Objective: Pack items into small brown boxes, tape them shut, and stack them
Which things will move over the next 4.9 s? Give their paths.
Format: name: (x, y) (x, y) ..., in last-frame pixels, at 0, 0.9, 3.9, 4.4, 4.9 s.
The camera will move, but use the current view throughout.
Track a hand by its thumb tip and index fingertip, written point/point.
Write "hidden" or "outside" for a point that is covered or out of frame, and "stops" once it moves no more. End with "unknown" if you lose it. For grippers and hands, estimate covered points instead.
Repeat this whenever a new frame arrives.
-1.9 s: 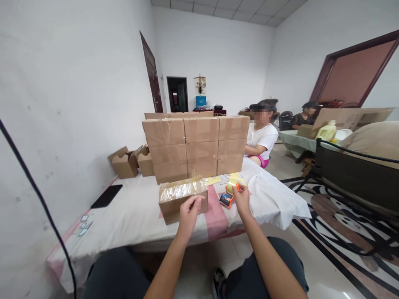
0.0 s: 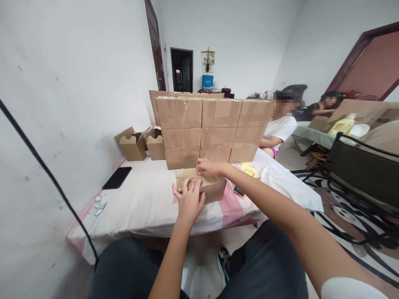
small brown box with taped top: (201, 186) (202, 185) hidden (264, 151) (264, 151)
small brown box with notched flaps: (133, 145) (133, 145) (133, 145) (133, 145) (125, 145)
left hand: (202, 193)/(202, 180) (224, 199)/(226, 200) (203, 196)/(204, 195) (168, 194)/(174, 194) (171, 197)/(173, 198)

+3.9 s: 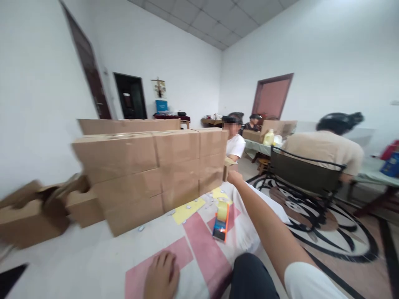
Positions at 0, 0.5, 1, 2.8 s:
small brown box with notched flaps: (28, 218) (28, 218) outside (139, 252)
left hand: (174, 266)/(176, 261) outside/(121, 297) outside (110, 283)/(122, 259)

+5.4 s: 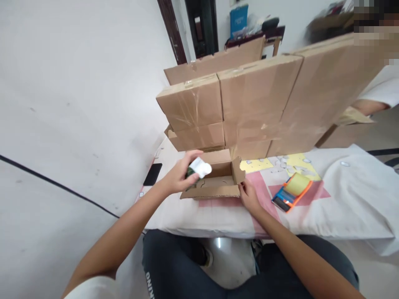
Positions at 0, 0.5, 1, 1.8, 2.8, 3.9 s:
small brown box with notched flaps: (213, 177) (209, 181) (209, 180) (212, 178) (213, 188) (214, 197)
small white and dark green carton: (198, 169) (215, 185) (218, 185) (217, 181) hidden hidden
left hand: (199, 172)/(202, 154) (214, 190)/(217, 180) (218, 192)/(220, 182) (191, 167)/(192, 166) (194, 189)/(198, 181) (204, 194)/(202, 182)
right hand: (240, 183)/(237, 185) (228, 195)/(232, 165) (228, 195)/(230, 166) unknown

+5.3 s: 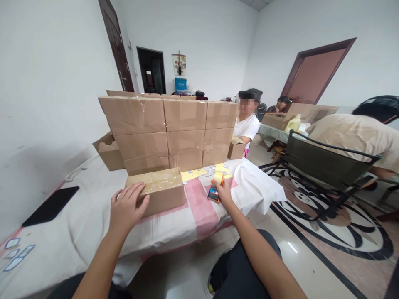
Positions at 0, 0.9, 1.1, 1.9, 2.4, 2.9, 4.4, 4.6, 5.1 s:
orange and blue tape dispenser: (216, 187) (216, 187) (214, 186) (200, 200) (202, 196) (200, 198) (203, 201) stops
left hand: (146, 195)/(147, 184) (147, 195)/(147, 185) (147, 195)/(147, 185) (197, 209)/(200, 211) (198, 208)/(201, 212) (197, 211)/(200, 214) (205, 223)/(196, 210) stops
right hand: (215, 180)/(215, 179) (213, 181)/(213, 180) (211, 183)/(210, 182) (206, 192)/(202, 202) (208, 188)/(206, 198) (207, 188)/(206, 199) (212, 185)/(211, 197) stops

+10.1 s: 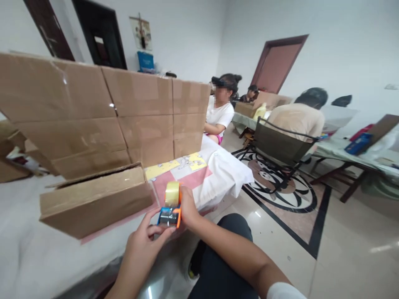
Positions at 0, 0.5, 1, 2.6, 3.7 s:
orange and blue tape dispenser: (171, 206) (162, 214) (152, 214) (199, 174) (174, 174)
strip of clear tape: hidden hidden hidden (161, 212) (118, 202)
left hand: (173, 223)/(163, 208) (155, 232)/(150, 206) (145, 235)/(146, 210) (163, 210)/(158, 210) (95, 212)/(97, 206)

